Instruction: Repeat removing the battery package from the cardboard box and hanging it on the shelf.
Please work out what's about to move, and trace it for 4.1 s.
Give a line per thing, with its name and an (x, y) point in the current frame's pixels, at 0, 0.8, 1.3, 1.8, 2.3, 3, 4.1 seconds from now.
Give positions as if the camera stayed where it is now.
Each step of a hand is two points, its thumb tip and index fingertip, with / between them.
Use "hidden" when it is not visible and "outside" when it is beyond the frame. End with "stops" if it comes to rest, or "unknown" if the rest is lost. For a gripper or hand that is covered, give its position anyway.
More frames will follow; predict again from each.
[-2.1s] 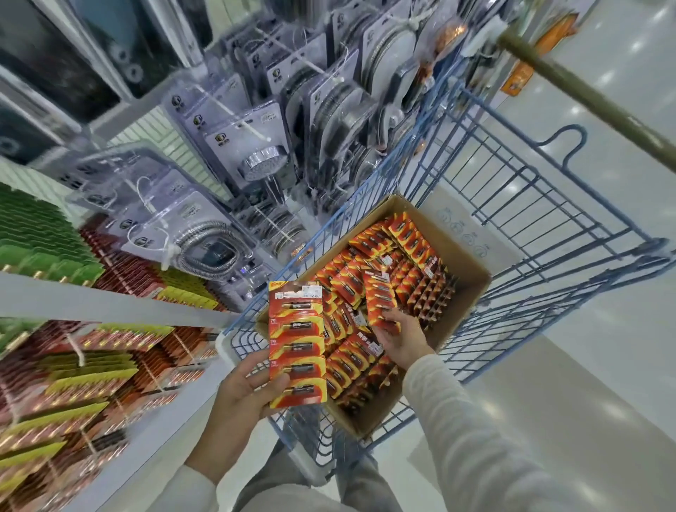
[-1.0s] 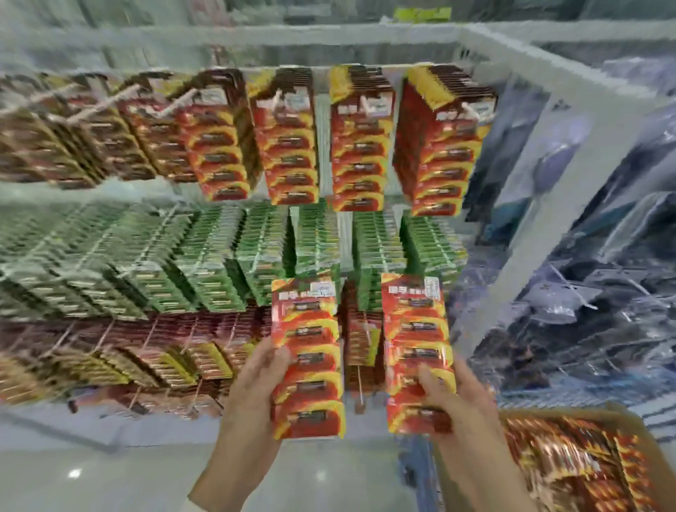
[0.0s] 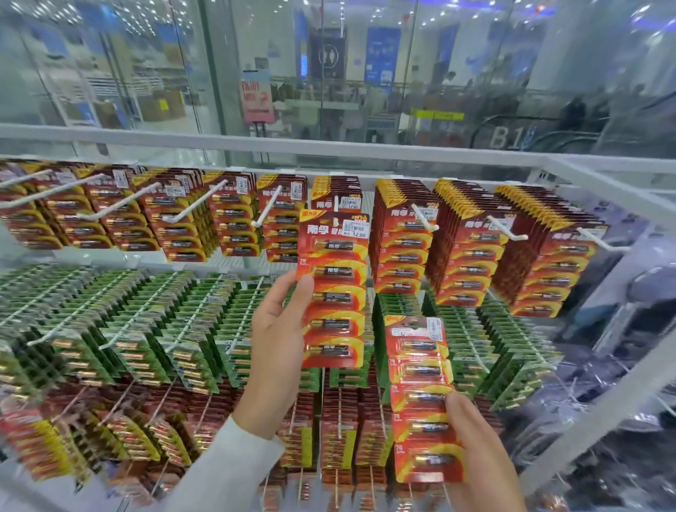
red battery pack: (333, 288) (334, 252) (334, 251) (333, 252) (333, 251) (335, 241) (335, 241)
red battery pack: (455, 374) (525, 310) (457, 306) (433, 297) (430, 296) (407, 256) hidden
left hand: (309, 279)/(320, 270) (317, 242)/(331, 244) (318, 243)/(332, 244) (317, 242)/(332, 244) (317, 244)/(329, 245) (307, 260)/(311, 258) outside

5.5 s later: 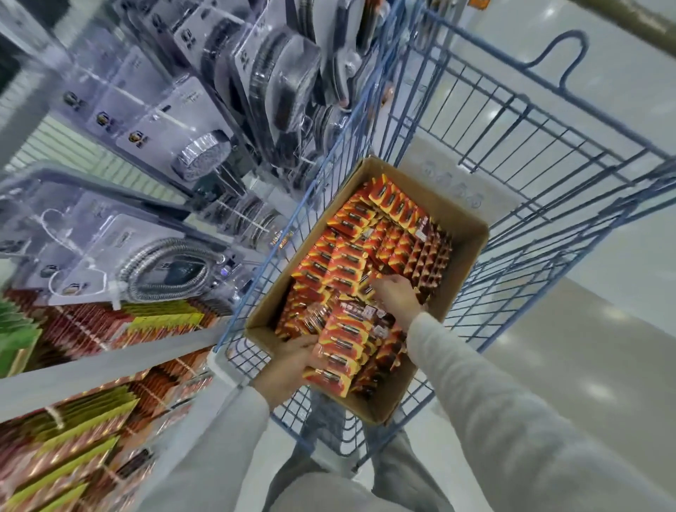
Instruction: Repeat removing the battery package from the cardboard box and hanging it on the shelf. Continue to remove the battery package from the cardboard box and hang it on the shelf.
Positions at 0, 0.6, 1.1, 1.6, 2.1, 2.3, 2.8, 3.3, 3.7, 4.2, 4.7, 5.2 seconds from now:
red battery pack: (340, 346) (288, 352) (192, 492) outside outside hidden hidden hidden hidden hidden hidden hidden
red battery pack: hidden (356, 282) (302, 390) outside outside outside outside hidden hidden hidden hidden hidden
left hand: (329, 370)/(329, 343) (295, 394)/(279, 351) outside/(179, 474) outside unknown
right hand: (370, 284)/(372, 290) (361, 284)/(358, 284) (304, 439)/(286, 383) outside unknown

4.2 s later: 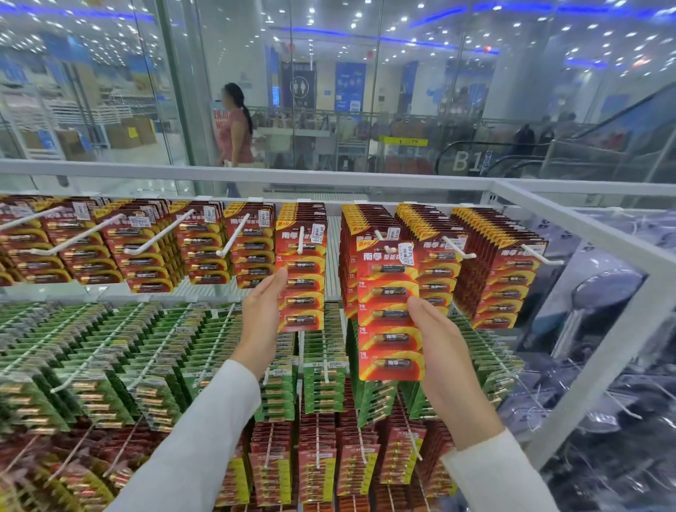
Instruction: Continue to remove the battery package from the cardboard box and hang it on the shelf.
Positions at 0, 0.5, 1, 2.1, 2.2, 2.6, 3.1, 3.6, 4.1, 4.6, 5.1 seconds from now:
red battery pack: (389, 310) (374, 282) (372, 272) stops
red battery pack: hidden hidden hidden outside outside outside outside outside outside outside (354, 431)
red battery pack: hidden hidden hidden hidden hidden hidden hidden outside outside outside (428, 434)
left hand: (287, 268)/(297, 271) (278, 294)/(283, 295) (301, 435)/(316, 438) outside outside outside outside outside outside outside/(529, 500) (332, 424)/(345, 416)
right hand: (412, 299)/(392, 299) (395, 286)/(380, 295) (487, 506)/(478, 508) outside outside outside outside outside outside outside/(669, 511) (456, 417)/(435, 411)

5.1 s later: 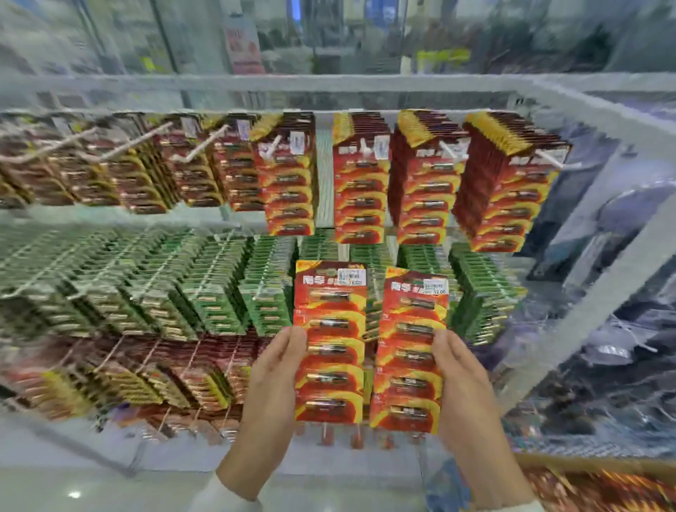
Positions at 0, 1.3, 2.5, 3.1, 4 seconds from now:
red battery pack: (330, 341) (284, 210) (288, 195) (289, 186) hidden
red battery pack: (410, 349) (392, 285) (365, 201) stops
left hand: (300, 331)/(319, 327) (256, 192)/(275, 195) (255, 210)/(258, 207) (333, 372)/(339, 368) outside
right hand: (433, 333)/(415, 328) (412, 255)/(392, 259) (385, 195)/(370, 208) (459, 425)/(457, 422) outside

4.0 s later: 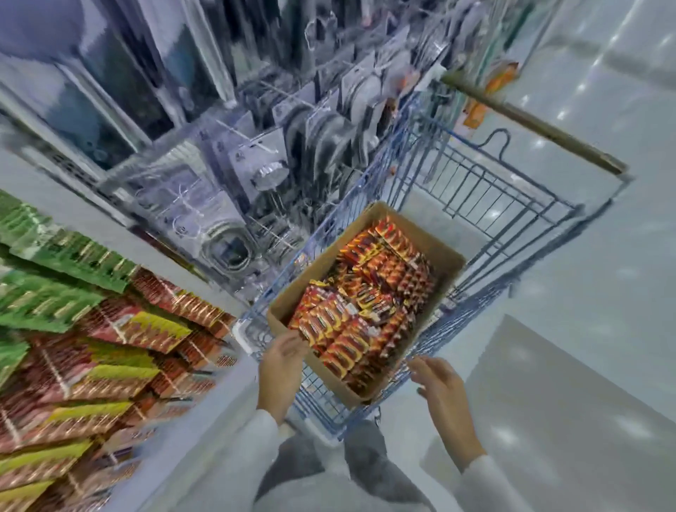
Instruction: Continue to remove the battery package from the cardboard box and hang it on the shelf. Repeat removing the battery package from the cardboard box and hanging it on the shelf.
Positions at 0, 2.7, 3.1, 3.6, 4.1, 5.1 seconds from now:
red battery pack: hidden (274, 327) (271, 317) (164, 373) outside outside
red battery pack: hidden (353, 328) (349, 321) (273, 286) outside outside
left hand: (308, 344)/(305, 334) (283, 330)/(272, 321) (276, 318)/(270, 305) (145, 393)/(140, 358) outside unknown
right hand: (410, 358)/(410, 360) (335, 324)/(365, 336) (341, 316)/(354, 310) (267, 300)/(257, 282) outside outside

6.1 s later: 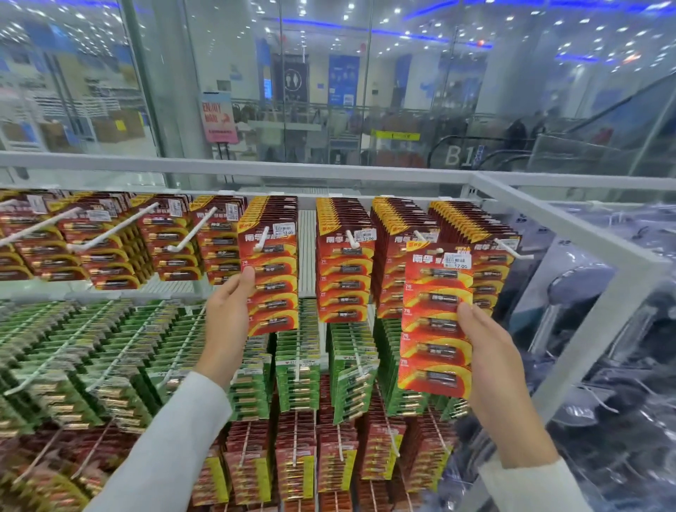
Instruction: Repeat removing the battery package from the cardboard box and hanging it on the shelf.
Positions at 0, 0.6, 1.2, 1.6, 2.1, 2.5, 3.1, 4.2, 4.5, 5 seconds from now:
red battery pack: (437, 322) (410, 282) (412, 277) (412, 277) hidden hidden hidden hidden hidden hidden
left hand: (250, 267)/(267, 272) (247, 294)/(252, 289) (281, 422)/(290, 416) outside outside outside outside outside outside outside
right hand: (462, 299)/(446, 297) (432, 274)/(415, 286) (462, 435)/(458, 434) outside outside outside outside outside outside outside

